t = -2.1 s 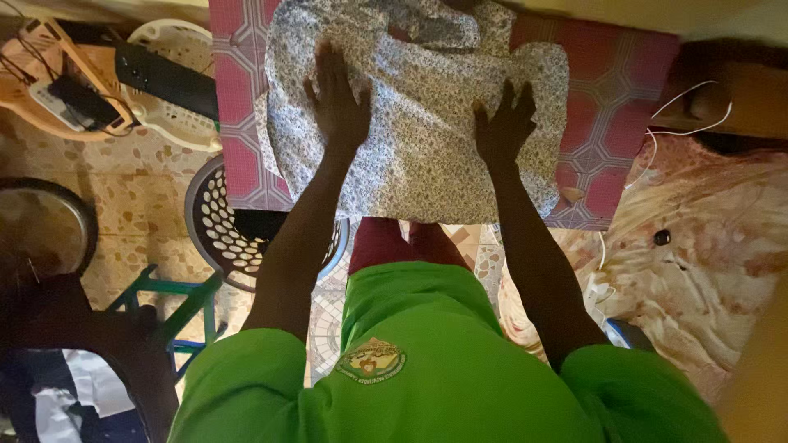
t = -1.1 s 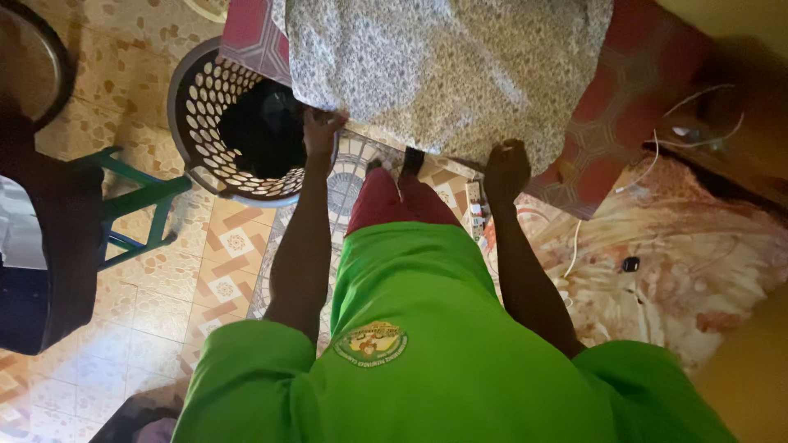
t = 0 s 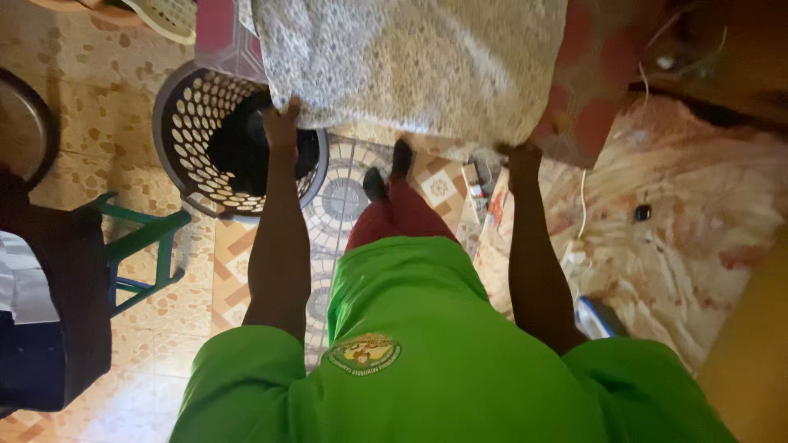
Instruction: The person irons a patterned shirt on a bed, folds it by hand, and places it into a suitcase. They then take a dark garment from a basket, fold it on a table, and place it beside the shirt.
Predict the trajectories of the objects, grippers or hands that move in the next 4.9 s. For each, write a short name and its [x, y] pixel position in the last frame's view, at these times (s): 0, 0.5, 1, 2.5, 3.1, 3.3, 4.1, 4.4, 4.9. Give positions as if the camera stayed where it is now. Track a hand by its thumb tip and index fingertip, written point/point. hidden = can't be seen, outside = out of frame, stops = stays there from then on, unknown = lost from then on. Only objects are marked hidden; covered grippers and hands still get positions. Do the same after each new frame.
white floral patterned shirt: [412, 59] [410, 24] outside outside [412, 10] [409, 19] [407, 5] outside outside
left hand: [300, 97]/[290, 105] [276, 81]/[262, 87] outside outside [279, 73]/[274, 80] [270, 72]/[264, 82] [283, 58]/[259, 63] [391, 15]/outside outside
right hand: [507, 136]/[515, 137] [542, 92]/[554, 91] outside [529, 3]/[542, 3] [546, 75]/[556, 82] [535, 90]/[545, 86] outside outside outside

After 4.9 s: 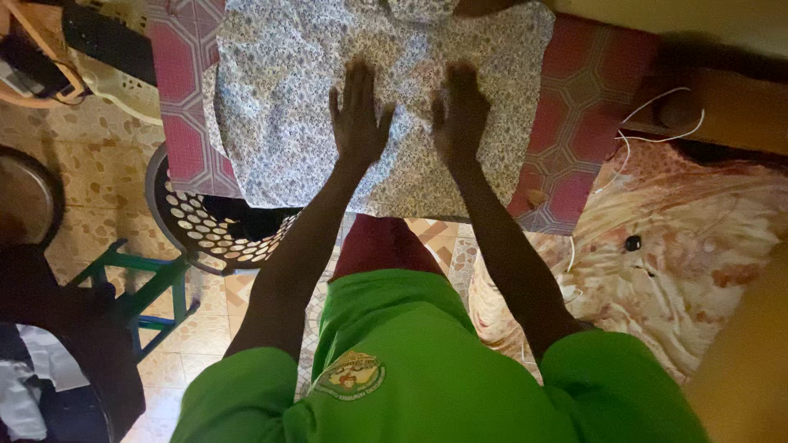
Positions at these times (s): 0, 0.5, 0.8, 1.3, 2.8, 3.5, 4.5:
white floral patterned shirt: [388, 105] [382, 98] [385, 106] [387, 139] [390, 157] [388, 187] [389, 122]
left hand: [390, 100]/[365, 62] [363, 34]/outside [369, 46]/[336, 9] [341, 193]/[315, 175] [330, 220]/[293, 198] [297, 272]/[289, 266] [302, 117]/[296, 123]
right hand: [443, 86]/[460, 58] [442, 137]/[459, 105] [467, 156]/[482, 138] [491, 216]/[506, 223] [504, 222]/[507, 217] [518, 229]/[524, 216] [518, 159]/[526, 158]

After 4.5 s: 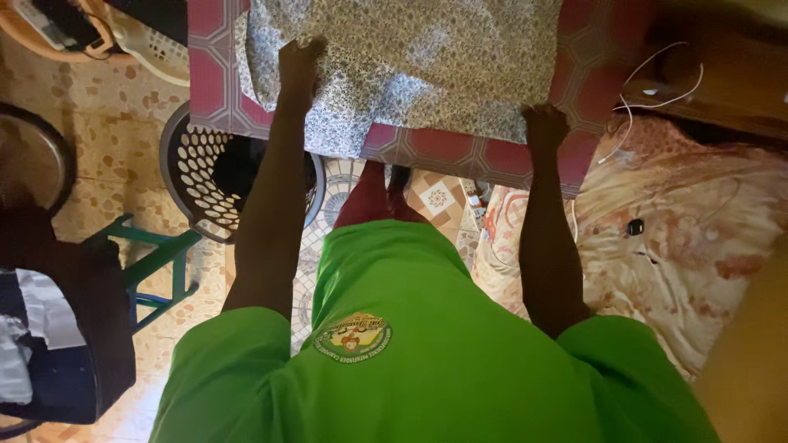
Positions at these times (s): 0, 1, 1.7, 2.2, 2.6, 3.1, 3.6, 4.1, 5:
left hand: [323, 41]/[316, 52] [308, 153]/[268, 135] [380, 147]/[385, 141] [301, 94]/[319, 97] [303, 87]/[325, 102] [327, 78]/[329, 86] [316, 79]/[323, 87] [321, 97]/[319, 101] [402, 46]/[396, 39]
right hand: [527, 108]/[534, 108] [363, 139]/[366, 141] [416, 151]/[406, 153] [507, 133]/[527, 112] [519, 139]/[529, 120] [535, 128]/[558, 110] [547, 130]/[565, 113] [550, 110]/[560, 94] [547, 92]/[558, 90]

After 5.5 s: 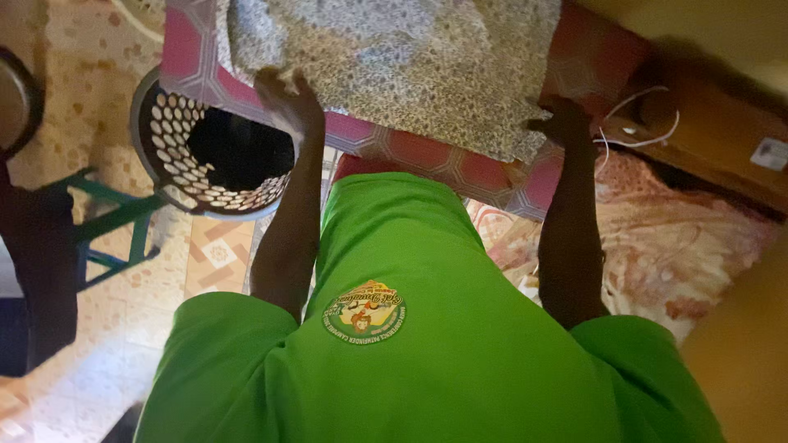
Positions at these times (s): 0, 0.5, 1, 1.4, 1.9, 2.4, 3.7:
white floral patterned shirt: [396, 62] [403, 48] [368, 30] [363, 20] [373, 21] [385, 31] [372, 60]
left hand: [304, 73]/[285, 69] [270, 85]/[269, 93] [252, 75]/[249, 84] [247, 68]/[237, 77] outside outside [253, 116]/[276, 125]
right hand: [524, 122]/[540, 103] [379, 89]/[375, 68] [332, 52]/[329, 45] [332, 42]/[334, 33] outside outside [508, 72]/[534, 53]

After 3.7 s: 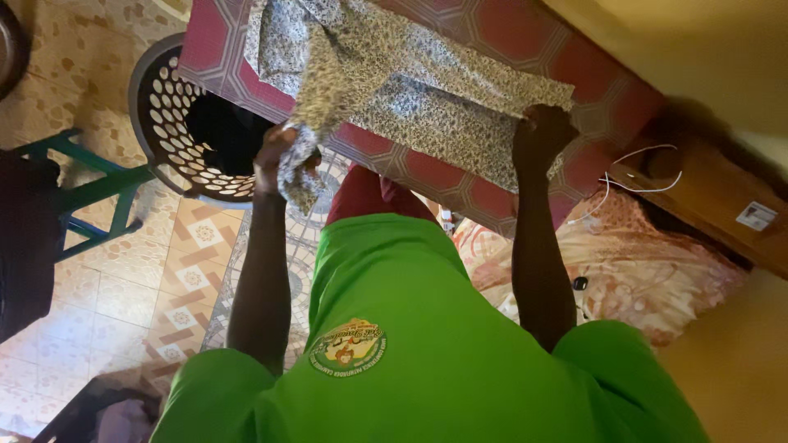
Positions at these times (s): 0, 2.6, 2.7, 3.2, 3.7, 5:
white floral patterned shirt: [406, 89] [419, 88] stops
left hand: [285, 134]/[305, 144] [326, 22]/outside [347, 30]/outside [389, 79]/[391, 72] [385, 97]/[394, 88] [385, 87]/[384, 79]
right hand: [532, 113]/[560, 99] [577, 106]/[596, 95] [567, 116]/[595, 101] [584, 117]/[606, 106] [586, 119]/[601, 120] [531, 108]/[541, 98]

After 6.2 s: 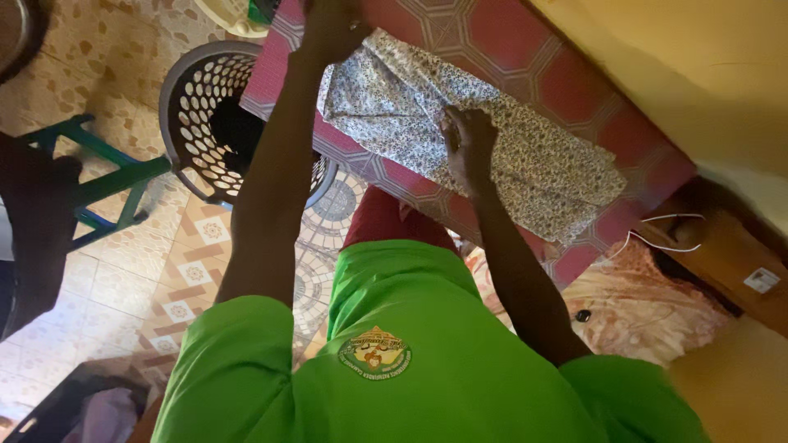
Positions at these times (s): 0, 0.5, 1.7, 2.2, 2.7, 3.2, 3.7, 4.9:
white floral patterned shirt: [465, 138] [468, 136] [469, 143] [466, 153] [423, 116] [388, 112] [380, 116] [382, 104]
left hand: [371, 22]/[361, 8] [426, 71]/[409, 25] [549, 229]/[575, 200] [545, 214]/[571, 195] [390, 122]/[401, 134] [359, 129]/[354, 141] [334, 128]/[319, 135] [378, 126]/[363, 145]
right hand: [445, 124]/[449, 111] [497, 105]/[516, 87] [582, 180]/[602, 163] [596, 172]/[598, 165] [444, 48]/[438, 63] [391, 46]/[400, 39] [360, 83]/[360, 64] [396, 78]/[420, 30]

